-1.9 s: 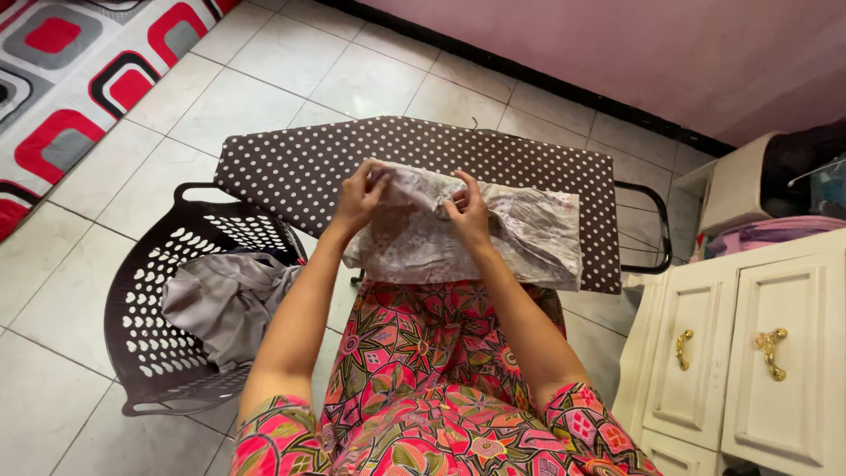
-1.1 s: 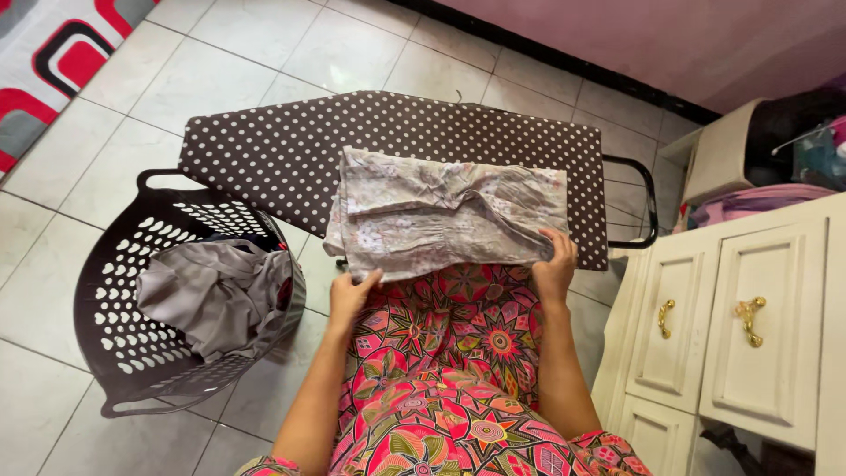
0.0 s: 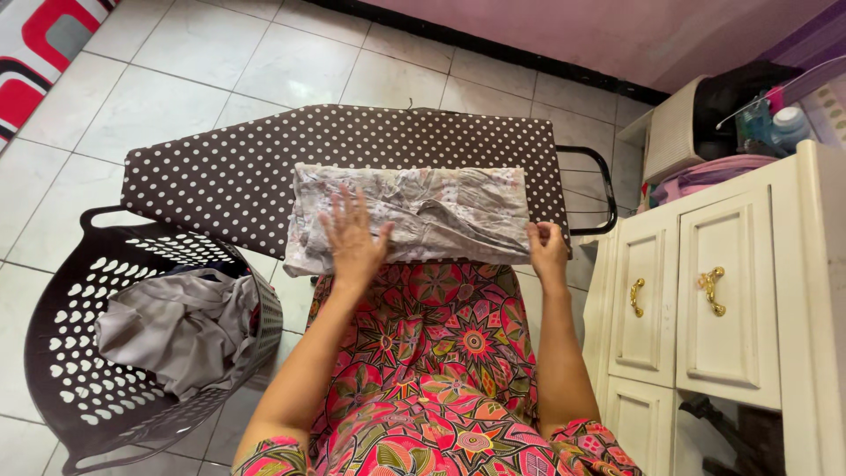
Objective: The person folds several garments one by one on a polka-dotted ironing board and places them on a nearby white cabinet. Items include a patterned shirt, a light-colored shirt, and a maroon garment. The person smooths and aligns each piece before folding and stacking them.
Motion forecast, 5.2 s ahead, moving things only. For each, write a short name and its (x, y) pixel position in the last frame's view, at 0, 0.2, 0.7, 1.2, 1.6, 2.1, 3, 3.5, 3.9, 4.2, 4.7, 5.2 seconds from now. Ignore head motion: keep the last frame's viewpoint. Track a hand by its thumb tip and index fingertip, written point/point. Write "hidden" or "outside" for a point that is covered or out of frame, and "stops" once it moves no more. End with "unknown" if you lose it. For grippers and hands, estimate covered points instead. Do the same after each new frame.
grey floral patterned shirt: (410, 217) (409, 216) (403, 214) (362, 204) (345, 203) (348, 199) (409, 196) (413, 193) (414, 200) (420, 194) (460, 168) (776, 89)
left hand: (391, 220)/(358, 187) (427, 217)/(412, 183) (425, 231)/(426, 205) (425, 256)/(413, 226) (368, 291)/(351, 277) (309, 242)/(308, 252) (367, 225)/(345, 211) (420, 235)/(389, 194) (413, 218)/(360, 194) (388, 187)/(377, 194) (429, 174)/(426, 172) (667, 110)/(652, 107)
right hand: (529, 226)/(537, 227) (508, 211)/(530, 215) (512, 215)/(506, 214) (411, 189)/(430, 137) (296, 215)/(321, 166) (317, 262)/(311, 209) (460, 168)/(434, 169) (380, 226)/(365, 203) (427, 186)/(429, 168) (462, 222)/(473, 218) (489, 179)/(478, 182) (778, 151)/(741, 144)

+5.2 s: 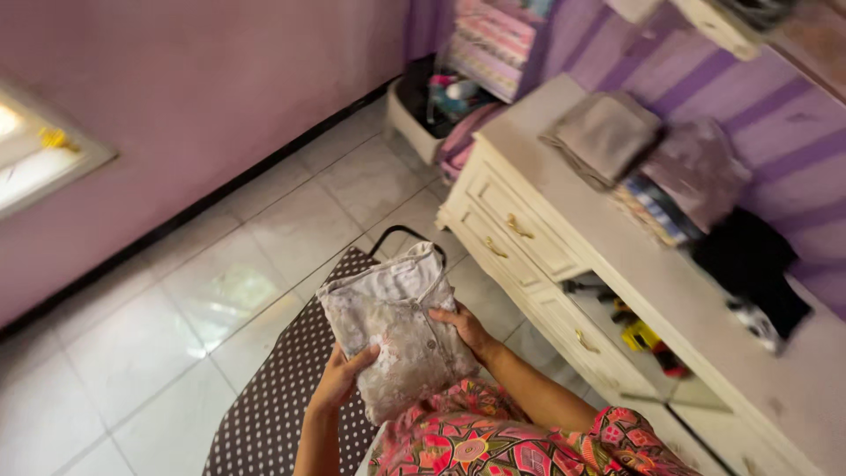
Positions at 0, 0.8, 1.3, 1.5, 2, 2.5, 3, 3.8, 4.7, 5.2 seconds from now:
grey floral patterned shirt: (398, 331) (656, 217) (717, 144) (715, 151) (733, 143) (711, 147) (730, 167) hidden hidden hidden
left hand: (374, 348)/(368, 324) (632, 205)/(624, 191) (690, 137)/(666, 131) (685, 146)/(661, 135) (710, 188)/(700, 151) (689, 196)/(684, 154) (568, 249)/(535, 229) (470, 396)/(453, 402) outside outside
right hand: (433, 312)/(420, 301) (671, 229)/(665, 227) (736, 158)/(730, 158) (734, 167)/(731, 169) (698, 142)/(694, 131) (680, 145)/(676, 133) (532, 215)/(522, 207) (452, 445)/(444, 446) outside outside

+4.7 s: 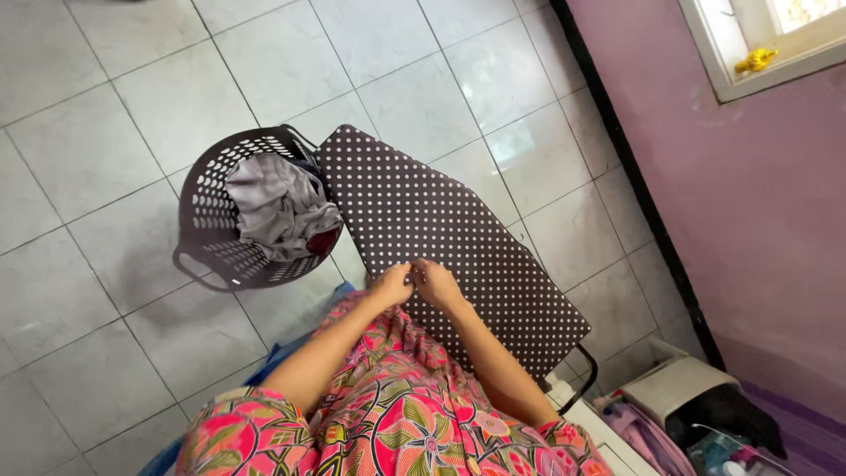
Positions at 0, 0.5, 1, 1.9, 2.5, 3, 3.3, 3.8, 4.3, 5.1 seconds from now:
light beige garment with straps: (280, 205) (280, 205) (286, 174) (297, 165) (324, 209) (492, 266) (544, 273) (544, 300) (524, 290) (528, 307)
left hand: (412, 281)/(412, 270) (346, 215)/(343, 211) (344, 207)/(328, 198) (352, 189)/(345, 188) (322, 242)/(326, 240) (435, 244)/(440, 218) (454, 291)/(458, 283) (408, 233)/(413, 229) (451, 302)/(458, 274) (465, 327)/(485, 306)
right hand: (417, 274)/(414, 266) (359, 228)/(359, 204) (357, 238)/(351, 224) (363, 221)/(362, 217) (356, 212)/(350, 209) (563, 336)/(577, 320) (551, 355)/(570, 357) (513, 328)/(519, 324) (404, 358)/(405, 347) (552, 404)/(554, 402)

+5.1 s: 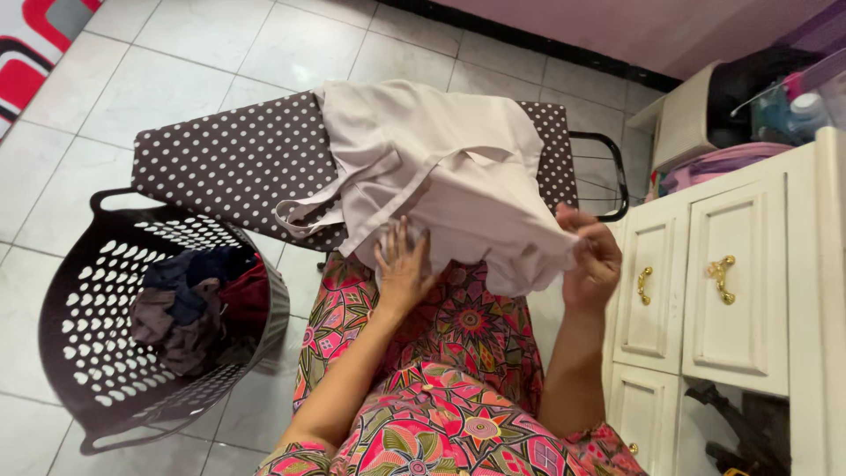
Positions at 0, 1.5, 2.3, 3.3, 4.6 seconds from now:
light beige garment with straps: (443, 178) (415, 219) (395, 252) (402, 233) (696, 128)
left hand: (433, 272)/(425, 232) (344, 118)/(326, 126) (310, 178)/(316, 182) (295, 114)/(296, 126) (658, 212)/(642, 171)
right hand: (572, 241)/(571, 238) (501, 135)/(514, 120) (435, 208)/(437, 185) (536, 180)/(532, 170) (775, 11)/outside

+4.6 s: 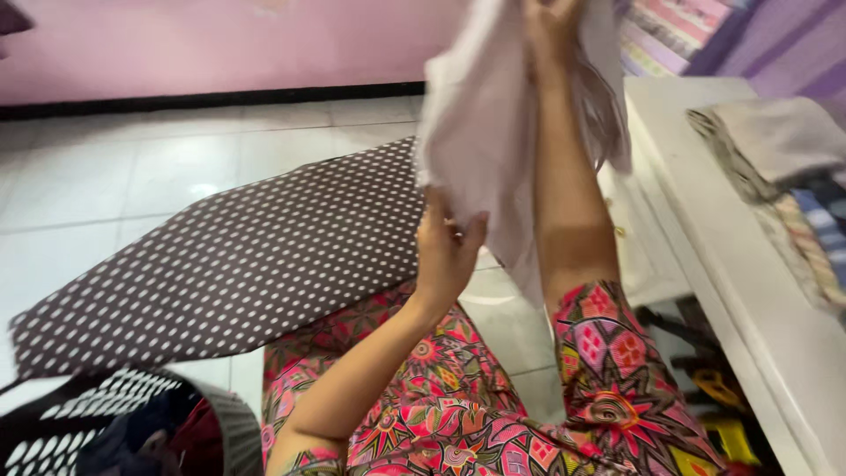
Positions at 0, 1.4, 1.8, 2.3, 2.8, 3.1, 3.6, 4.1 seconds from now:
light beige garment with straps: (502, 126) (277, 255) (279, 255) (279, 258) (307, 248) (324, 255) (329, 257) (307, 226)
left hand: (481, 214)/(456, 184) (211, 374)/(205, 372) (209, 371)/(208, 369) (218, 363)/(225, 365) (247, 343)/(249, 342) (255, 369)/(254, 363) (222, 387)/(217, 391) (149, 290)/(171, 289)
right hand: (528, 11)/outside (400, 241)/(416, 238) (371, 297)/(377, 292) (419, 224)/(453, 211) (447, 240)/(460, 232) (464, 276)/(466, 272) (494, 272)/(501, 279) (459, 161)/(446, 173)

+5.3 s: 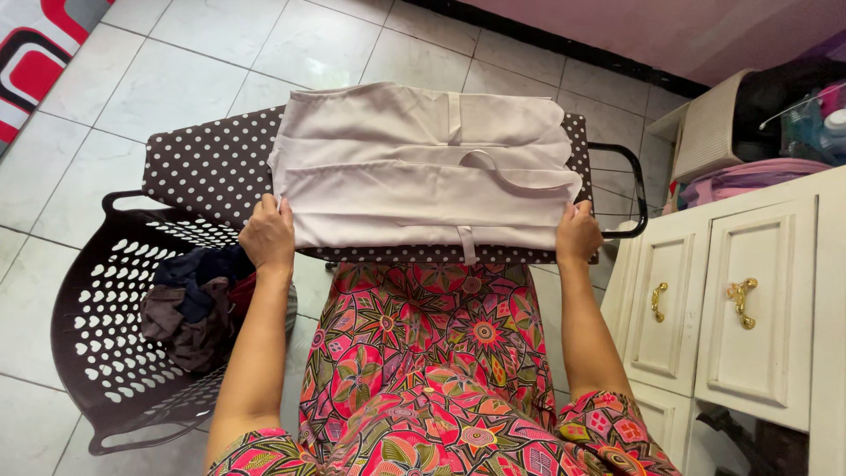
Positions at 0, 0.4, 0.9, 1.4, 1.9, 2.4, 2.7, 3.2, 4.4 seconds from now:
left hand: (285, 200)/(273, 210) (280, 200)/(270, 213) (293, 200)/(277, 188) (451, 206)/(454, 177) (459, 216)/(453, 183) (464, 224)/(467, 194) (464, 225)/(464, 190) (466, 234)/(459, 195) (312, 103)/(300, 108)
right hand: (569, 204)/(577, 210) (577, 202)/(581, 210) (575, 204)/(581, 210) (453, 301)/(446, 300) (511, 116)/(510, 90) (508, 149)/(505, 118) (536, 212)/(520, 205) (509, 187)/(501, 178) (534, 128)/(554, 110)

